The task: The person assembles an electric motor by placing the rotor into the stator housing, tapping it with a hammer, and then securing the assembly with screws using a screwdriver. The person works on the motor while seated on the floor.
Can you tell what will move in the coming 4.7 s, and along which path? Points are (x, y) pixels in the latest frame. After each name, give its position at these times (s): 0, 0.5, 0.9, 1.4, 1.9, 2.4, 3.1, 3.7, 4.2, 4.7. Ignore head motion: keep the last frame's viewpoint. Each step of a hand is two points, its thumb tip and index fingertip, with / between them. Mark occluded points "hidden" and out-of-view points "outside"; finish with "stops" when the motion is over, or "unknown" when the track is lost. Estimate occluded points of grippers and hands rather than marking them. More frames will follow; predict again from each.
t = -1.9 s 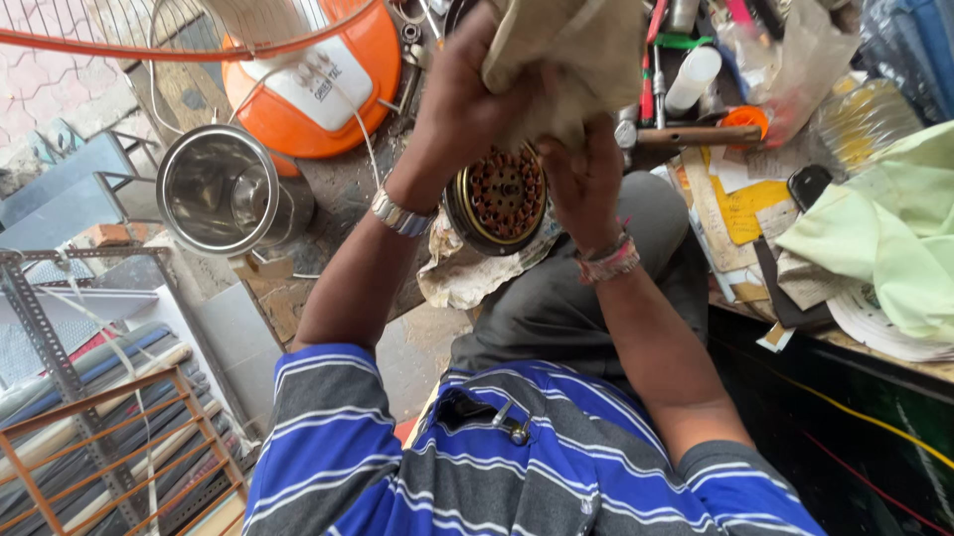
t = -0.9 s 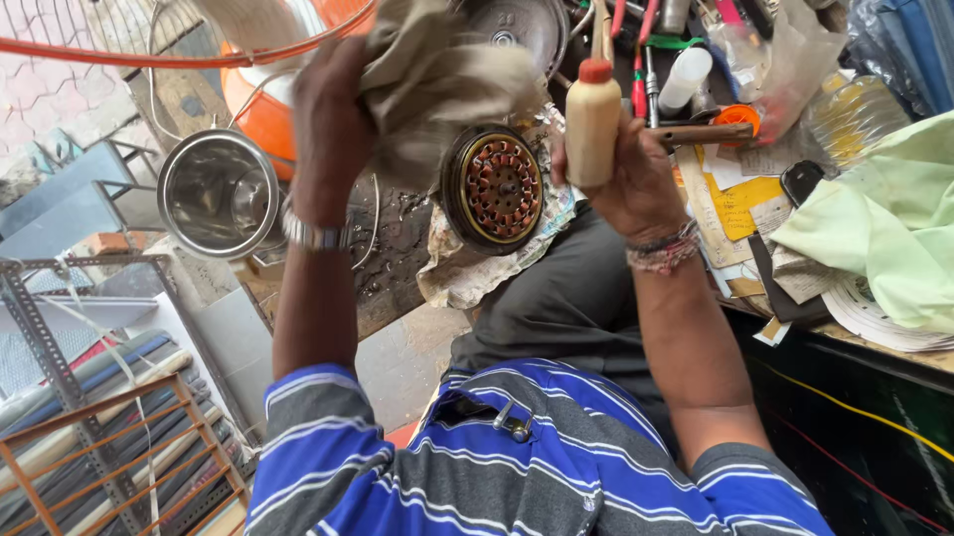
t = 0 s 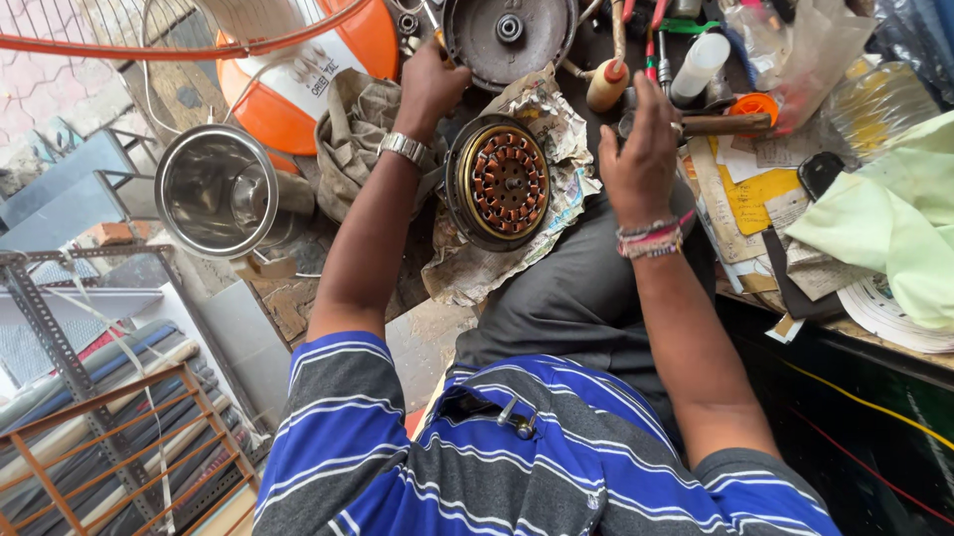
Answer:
round grey motor cover: (510, 30) (518, 34) (513, 25) (636, 94) (656, 121) (662, 136) (649, 127) (567, 123) (531, 139) (552, 137)
blue motor housing with copper-wound stator: (501, 183) (501, 183) (501, 183) (501, 183) (501, 181) (497, 186) (456, 163) (446, 128) (498, 139) (517, 140)
crumpled newspaper sheet: (480, 265) (480, 265) (480, 265) (480, 265) (480, 265) (532, 253) (530, 221) (489, 230) (452, 94) (452, 94)
left hand: (463, 66)/(448, 62) (466, 43)/(449, 47) (463, 15)/(451, 19) (547, 66)/(537, 51) (438, 194)/(451, 203) (469, 177)/(506, 171) (443, 147)/(488, 124) (404, 115)/(454, 77) (461, 117)/(494, 92) (470, 117)/(498, 91)
right hand: (603, 126)/(644, 74) (598, 154)/(607, 125) (594, 152)/(597, 128) (701, 95)/(610, 52) (683, 133)/(615, 102) (690, 149)/(627, 109) (670, 133)/(615, 105) (605, 108)/(550, 89) (571, 139)/(537, 103) (584, 132)/(527, 121)

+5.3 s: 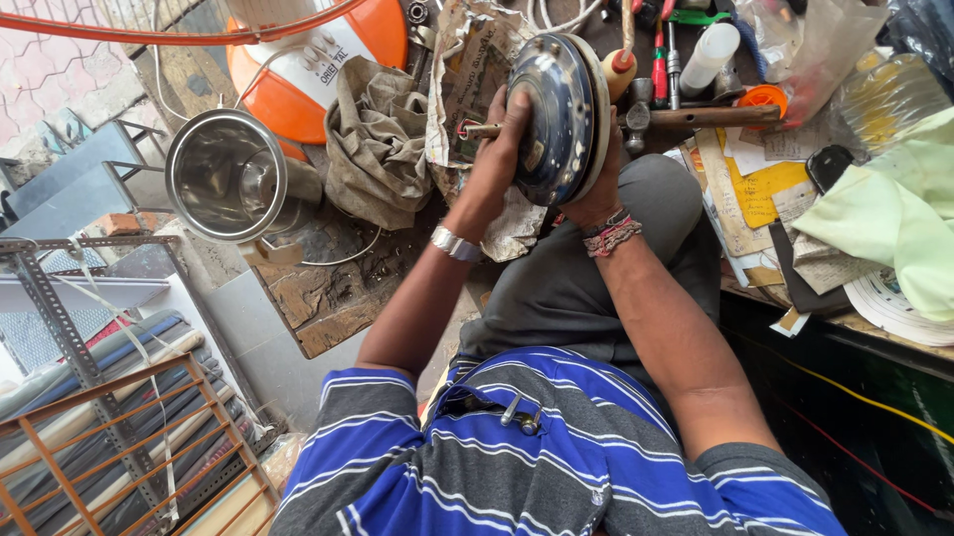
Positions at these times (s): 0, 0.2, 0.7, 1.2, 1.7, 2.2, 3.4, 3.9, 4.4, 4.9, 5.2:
round grey motor cover: (596, 116) (582, 119) (582, 121) (576, 123) (519, 129) (529, 149) (534, 133) (520, 130) (506, 128) (509, 123) (500, 125)
blue motor housing with copper-wound stator: (549, 119) (540, 121) (543, 121) (540, 124) (466, 134) (466, 144) hidden hidden hidden hidden hidden
wooden-handled hammer: (693, 116) (693, 116) (693, 116) (693, 116) (693, 116) (681, 114) (576, 173) (574, 192) (585, 174) (634, 185) (579, 162)
left hand: (516, 95)/(512, 80) (515, 101)/(516, 115) (513, 93)/(514, 69) (509, 93)/(518, 75) (499, 117)/(531, 97) (519, 142)/(564, 138) (531, 130)/(559, 112) (504, 123)/(539, 105) (515, 136)/(540, 111) (502, 132)/(538, 105) (501, 121)/(543, 109)
right hand: (619, 112)/(559, 95) (609, 115)/(554, 101) (597, 143)/(562, 111) (590, 153)/(570, 72) (490, 165)/(557, 75) (696, 135)/(697, 108) (573, 220)/(597, 181) (583, 236)/(602, 201) (589, 237)/(613, 202) (589, 234)/(605, 213) (588, 229)/(608, 207)

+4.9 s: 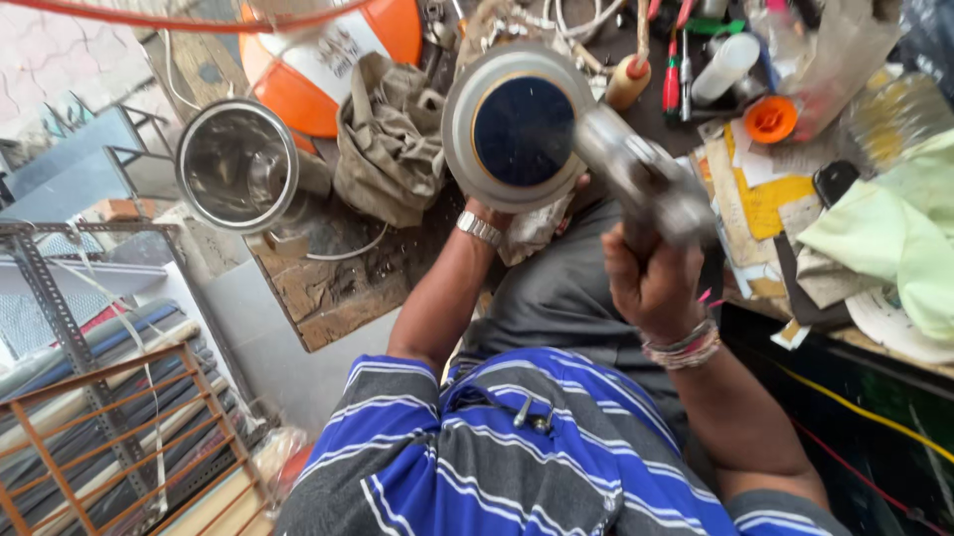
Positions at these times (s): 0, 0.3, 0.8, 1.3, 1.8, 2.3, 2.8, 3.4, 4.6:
round grey motor cover: (519, 128) (509, 130) (518, 129) (497, 123) hidden hidden hidden hidden hidden
wooden-handled hammer: (644, 186) (590, 164) (707, 191) (687, 163) (790, 178) (798, 64) (753, 66) (756, 107) (756, 107)
left hand: (512, 136)/(547, 112) (511, 126)/(551, 116) (499, 122)/(560, 118) (489, 119)/(517, 97) (526, 115)/(513, 71) (527, 124)/(515, 92) (524, 127)/(512, 91) (518, 126)/(507, 95) (550, 115)/(534, 76)
right hand: (598, 232)/(614, 212) (596, 229)/(616, 208) (620, 229)/(637, 196) (686, 192)/(706, 162) (791, 227)/(814, 198) (795, 87)/(816, 75) (777, 83)/(793, 62) (584, 135)/(582, 131) (596, 154)/(598, 146)

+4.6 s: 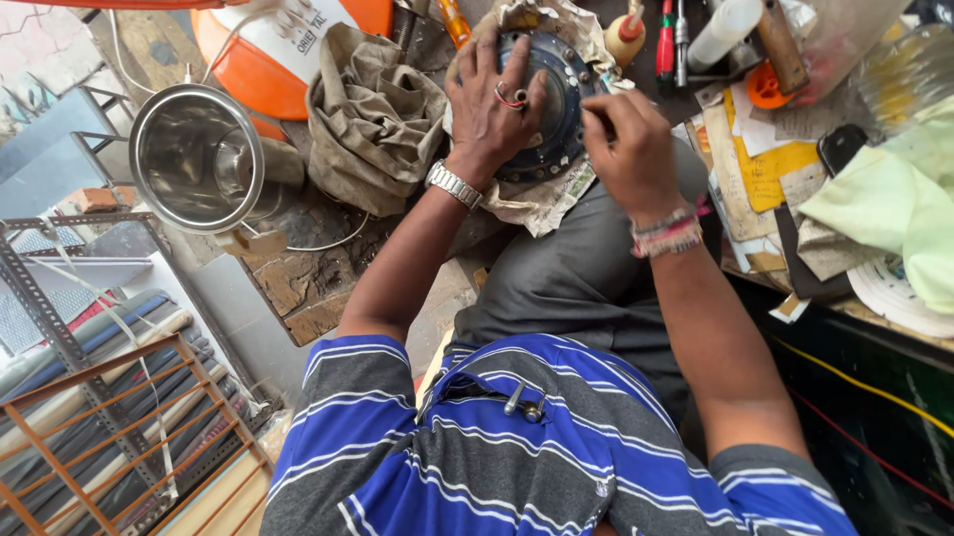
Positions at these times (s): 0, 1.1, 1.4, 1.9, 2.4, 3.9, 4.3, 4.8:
blue motor housing with copper-wound stator: (534, 101) (523, 104) (520, 102) (520, 103) (519, 105) (514, 127) (520, 122) (506, 112)
left hand: (540, 79)/(520, 35) (544, 171)/(501, 79) (542, 171)/(498, 79) (551, 167)/(493, 84) (558, 161)/(488, 95) (374, 264)/(365, 260) (401, 250)/(401, 245) (586, 125)/(581, 114)
right hand: (592, 122)/(594, 112) (581, 109)/(578, 101) (578, 107)/(575, 96) (581, 104)/(572, 97) (584, 103)/(576, 99) (575, 111)/(576, 108) (591, 104)/(594, 95) (583, 128)/(584, 104)

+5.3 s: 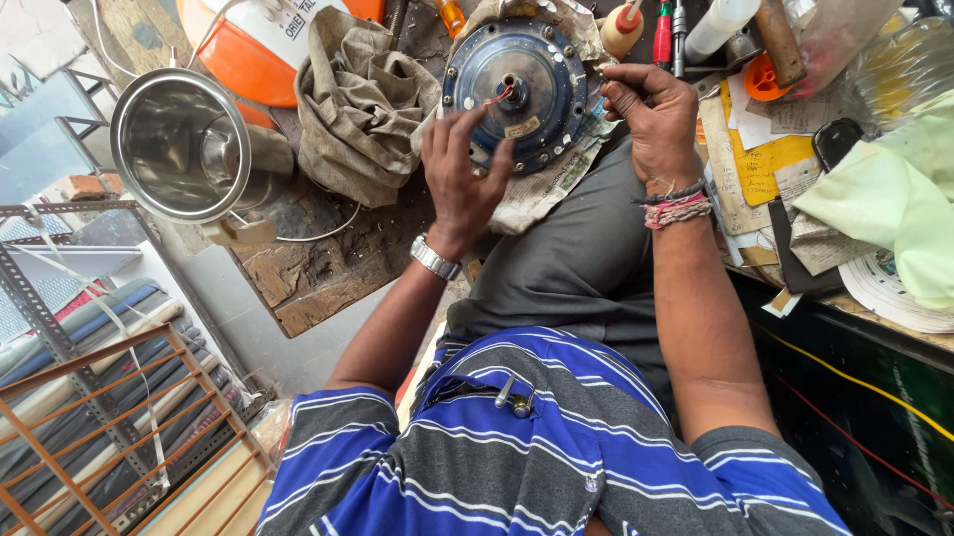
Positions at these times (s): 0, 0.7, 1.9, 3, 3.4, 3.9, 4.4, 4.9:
small metal screw: (598, 70) (597, 85) (598, 74) (583, 94) (579, 93) (578, 93) (601, 92) hidden
left hand: (511, 144)/(480, 105) (543, 143)/(495, 47) (553, 141)/(491, 56) (557, 135)/(481, 67) (555, 134)/(480, 67) (556, 134)/(481, 67) (556, 136)/(483, 66) (543, 144)/(504, 43)
right hand: (607, 86)/(608, 70) (602, 89)/(605, 75) (609, 80)/(608, 70) (586, 95)/(587, 84) (584, 95)/(585, 84) (584, 96)/(584, 84) (617, 86)/(610, 72) (615, 98)/(608, 75)

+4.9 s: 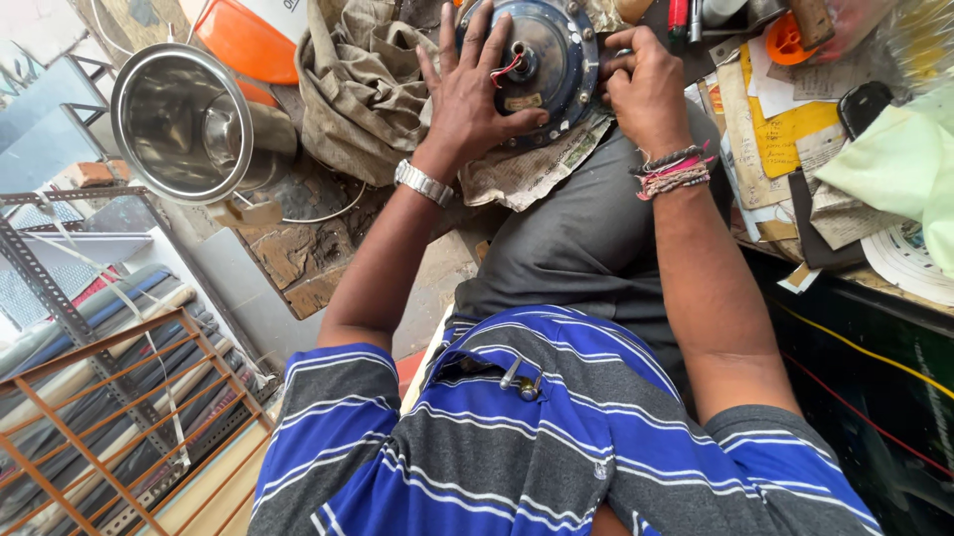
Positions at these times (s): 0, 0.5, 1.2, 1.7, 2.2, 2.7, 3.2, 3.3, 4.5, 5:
left hand: (545, 119)/(502, 11) (545, 121)/(499, 17) (548, 117)/(497, 15) (549, 118)/(496, 14) (547, 125)/(503, 15) (550, 124)/(501, 14) (554, 122)/(499, 20) (555, 121)/(498, 20) (458, 70)/(470, 77) (459, 47)/(456, 20)
right hand: (620, 68)/(613, 43) (586, 83)/(600, 48) (582, 86)/(586, 59) (578, 93)/(589, 81) (616, 55)/(619, 45) (614, 58)/(619, 36) (611, 62)/(618, 46) (608, 62)/(617, 46) (605, 48)/(605, 52) (604, 57)/(609, 56)

